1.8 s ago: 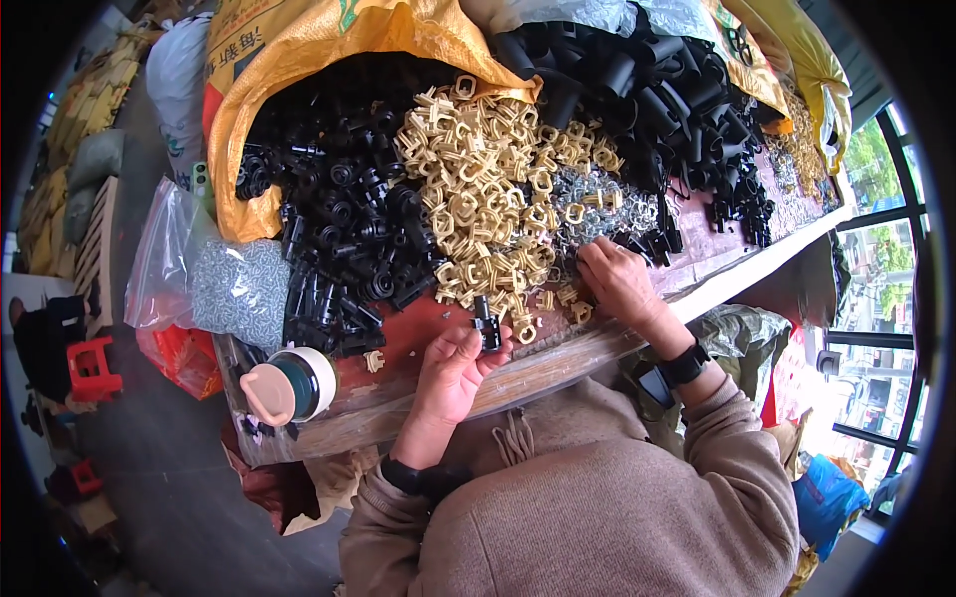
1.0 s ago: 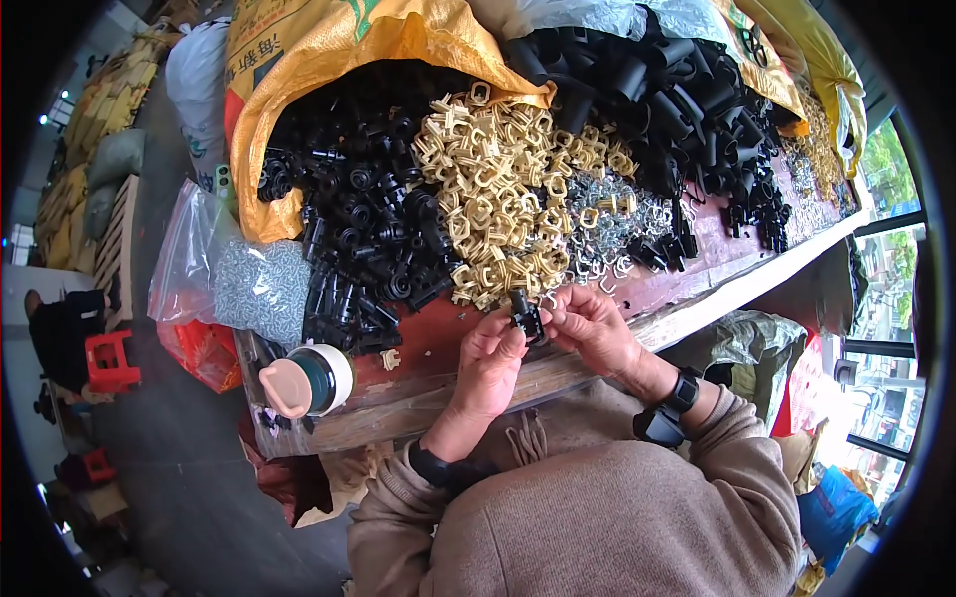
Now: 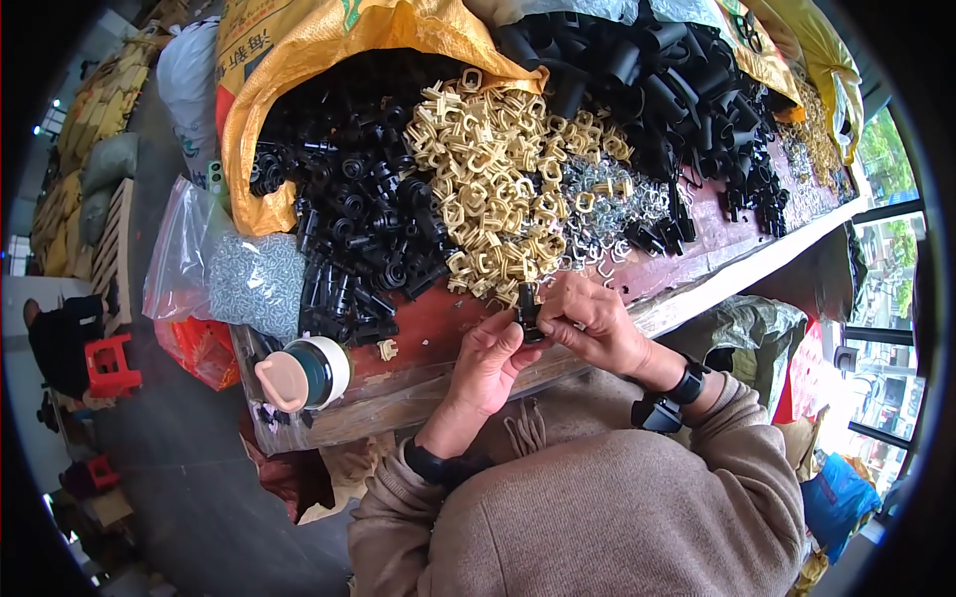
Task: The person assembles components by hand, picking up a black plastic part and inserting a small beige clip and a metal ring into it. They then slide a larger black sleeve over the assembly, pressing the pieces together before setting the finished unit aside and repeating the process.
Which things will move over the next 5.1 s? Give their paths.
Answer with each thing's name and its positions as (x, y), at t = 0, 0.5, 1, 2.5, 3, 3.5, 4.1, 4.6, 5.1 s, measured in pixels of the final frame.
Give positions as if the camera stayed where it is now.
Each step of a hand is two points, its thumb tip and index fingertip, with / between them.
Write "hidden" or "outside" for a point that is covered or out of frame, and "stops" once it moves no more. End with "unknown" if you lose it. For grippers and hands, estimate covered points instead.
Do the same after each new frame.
small black plastic core: (529, 313) (537, 327) (538, 326) (535, 335) (538, 384) (538, 346) (525, 324) (529, 315) (539, 298)
beige plastic clip: hidden hidden hidden (560, 339) (547, 350) (535, 359) (525, 336) (530, 328) (538, 312)
small dark button: hidden hidden hidden hidden hidden hidden hidden (576, 260) (553, 312)
left hand: (513, 326)/(529, 309) (519, 337)/(536, 322) (527, 343)/(543, 329) (518, 334)/(538, 331) (532, 362)/(550, 366) (527, 367)/(548, 351) (513, 336)/(530, 325) (519, 331)/(532, 320) (535, 317)/(545, 300)
right hand: (547, 328)/(551, 322) (557, 342)/(558, 339) (551, 337)/(552, 317) (571, 350)/(556, 304) (571, 389)/(528, 364) (571, 290)/(569, 263) (573, 259)/(578, 241) (587, 263)/(576, 251) (562, 322)/(552, 292)

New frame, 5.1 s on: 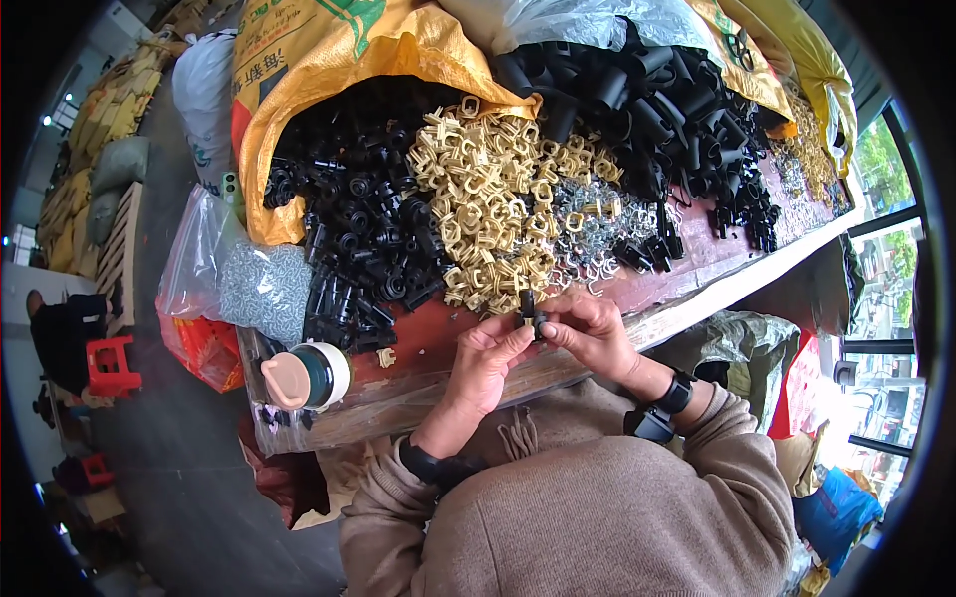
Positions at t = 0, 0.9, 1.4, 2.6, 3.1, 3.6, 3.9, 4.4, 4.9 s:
small black plastic core: (529, 310) (542, 337) (514, 302) (519, 341) hidden hidden hidden hidden hidden
beige plastic clip: (527, 324) (537, 350) (508, 316) hidden hidden hidden hidden hidden hidden
large black plastic sleeve: hidden hidden (572, 291) (555, 345) (565, 349) hidden hidden hidden hidden
left hand: (524, 329)/(535, 313) (529, 343)/(538, 328) (500, 313)/(508, 294) (519, 336)/(519, 315) (533, 339)/(532, 302) (517, 346)/(508, 305) (522, 333)/(517, 298) (513, 337)/(514, 312) (522, 339)/(514, 310)
right hand: (550, 333)/(540, 305) (572, 131)/(554, 109) (576, 272)/(547, 267) (559, 302)/(535, 314) (568, 375)/(539, 309) (729, 373)/(740, 358) (684, 325)/(682, 315) (587, 276)/(589, 272) (588, 290)/(589, 284)

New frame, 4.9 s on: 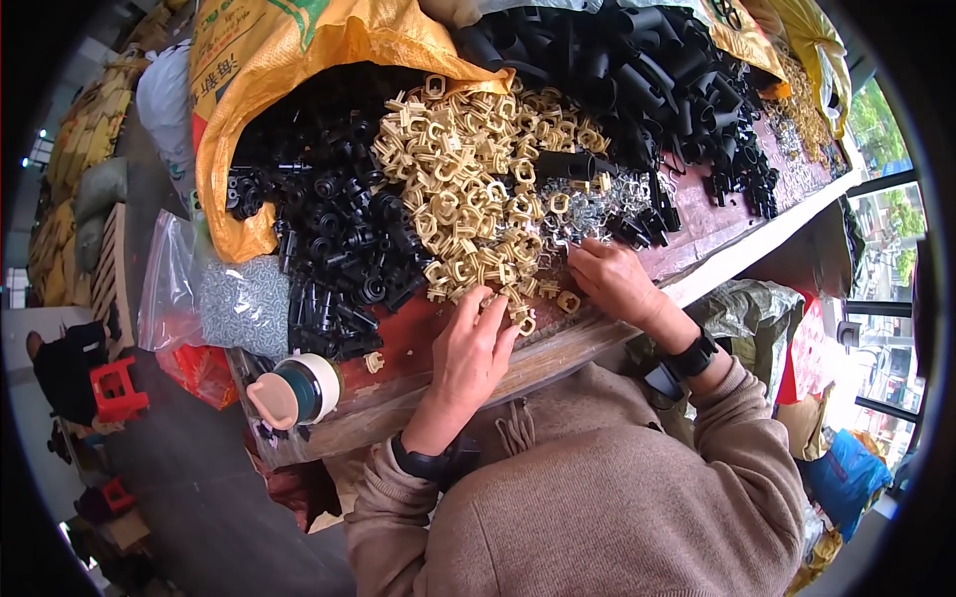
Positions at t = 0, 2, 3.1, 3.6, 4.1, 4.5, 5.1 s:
left hand: (513, 331)/(501, 301) (561, 318)/(555, 314) (554, 286)/(544, 296) (561, 292)/(553, 293) (557, 284)/(551, 282) (560, 285)/(555, 284) (567, 292)/(564, 298)
right hand: (580, 271)/(581, 265) (567, 305)/(565, 328) (566, 301)/(571, 297) (575, 285)/(573, 296) (566, 294)/(567, 294) (565, 289)/(566, 298) (571, 298)/(572, 304)

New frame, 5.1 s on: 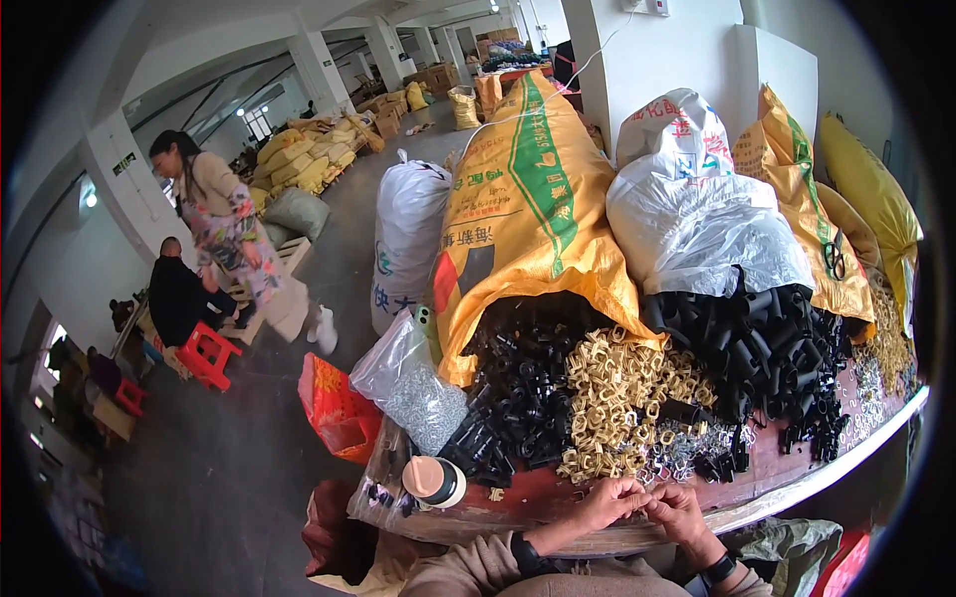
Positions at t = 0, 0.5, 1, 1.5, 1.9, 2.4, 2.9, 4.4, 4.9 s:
small black plastic core: hidden hidden (560, 405) (565, 428) (617, 488) (621, 499) (621, 513) (589, 482) (600, 467)
left hand: (649, 497)/(645, 502) (644, 504)/(641, 495) (571, 437)/(565, 419) (555, 446)/(553, 424) (601, 485)/(614, 484) (609, 501)/(622, 498) (613, 514)/(625, 511) (579, 481)/(591, 482) (590, 471)/(605, 464)
right hand: (650, 502)/(648, 508) (663, 488)/(661, 494) (662, 500)/(657, 498) (651, 501)/(651, 502) (622, 501)/(625, 496) (623, 515)/(626, 509) (623, 524)/(629, 518) (634, 463)/(639, 458) (629, 475)/(633, 475)

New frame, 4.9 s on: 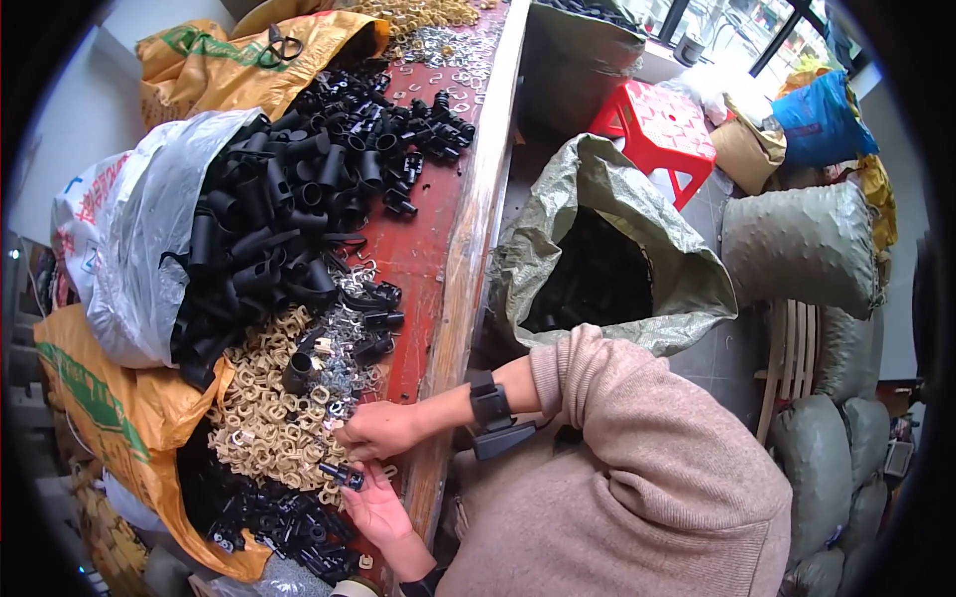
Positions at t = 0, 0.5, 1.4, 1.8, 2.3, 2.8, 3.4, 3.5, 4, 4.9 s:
small black plastic core: (342, 476) (357, 490) (371, 477) (377, 475) (371, 480) (368, 480) (369, 477) (367, 480) (355, 471) (386, 480)
beige plastic clip: hidden hidden hidden hidden hidden hidden (387, 466) (385, 476) (386, 476) (391, 487)
left hand: (341, 491)/(342, 465) (356, 499)/(348, 479) (379, 495)/(375, 471) (385, 492)/(382, 469) (378, 497)/(377, 476) (374, 494)/(373, 478) (378, 496)/(367, 473) (376, 497)/(364, 475) (364, 487)/(359, 469) (389, 492)/(392, 476)
right hand: (354, 453)/(358, 443) (362, 467)/(369, 463) (391, 476)/(381, 480) (398, 475)/(387, 481) (387, 464)/(376, 458) (379, 431)/(374, 427) (368, 464)/(375, 463) (377, 473)/(375, 471) (388, 470)/(371, 463) (387, 475)/(379, 469)

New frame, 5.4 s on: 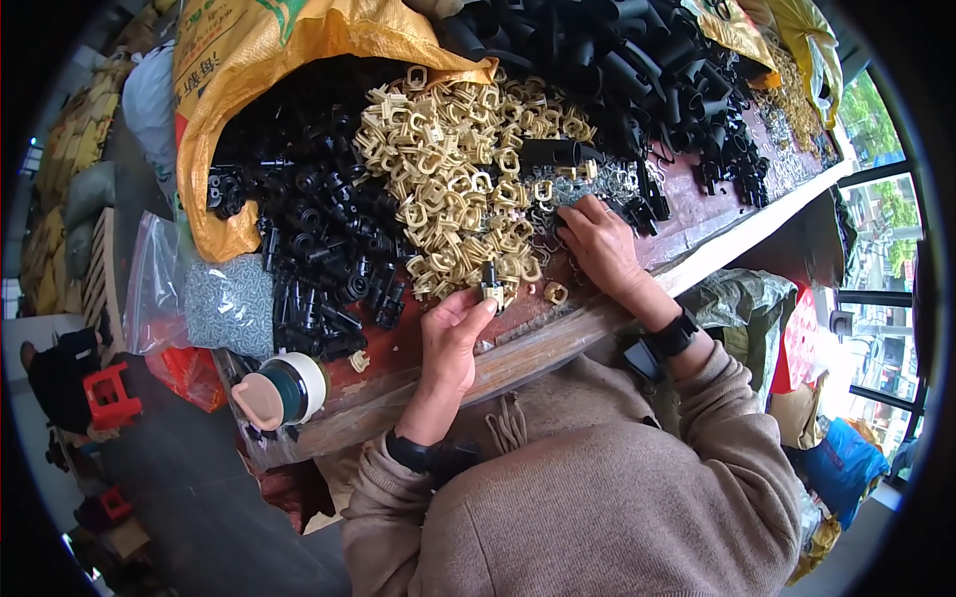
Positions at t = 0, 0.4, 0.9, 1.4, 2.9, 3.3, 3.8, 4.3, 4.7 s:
large black plastic sleeve: (551, 152) (551, 152) (551, 152) (551, 152) (630, 156) (680, 177) (569, 309) (559, 325) (557, 329)
small black plastic core: (490, 285) (486, 289) (492, 282) (524, 286) (498, 293) (506, 289) (522, 312) hidden hidden
beige plastic clip: (493, 297) (487, 301) (494, 295) (522, 297) (499, 305) (499, 301) (518, 309) hidden hidden
small dark button: hidden hidden (565, 231) (535, 303) hidden hidden hidden hidden hidden
left hand: (487, 303)/(492, 290) (482, 307)/(486, 290) (489, 303)/(491, 285) (517, 305)/(520, 283) (490, 304)/(497, 294) (492, 302)/(498, 283) (521, 316)/(526, 296) (529, 330)/(533, 307) (523, 328)/(525, 306)
right hand: (568, 231)/(565, 214) (563, 244)/(562, 226) (568, 231)/(557, 222) (548, 298)/(547, 296) (635, 168)/(630, 135) (706, 166)/(663, 132) (560, 267)/(530, 282) (544, 285)/(520, 283) (566, 282)/(525, 280)

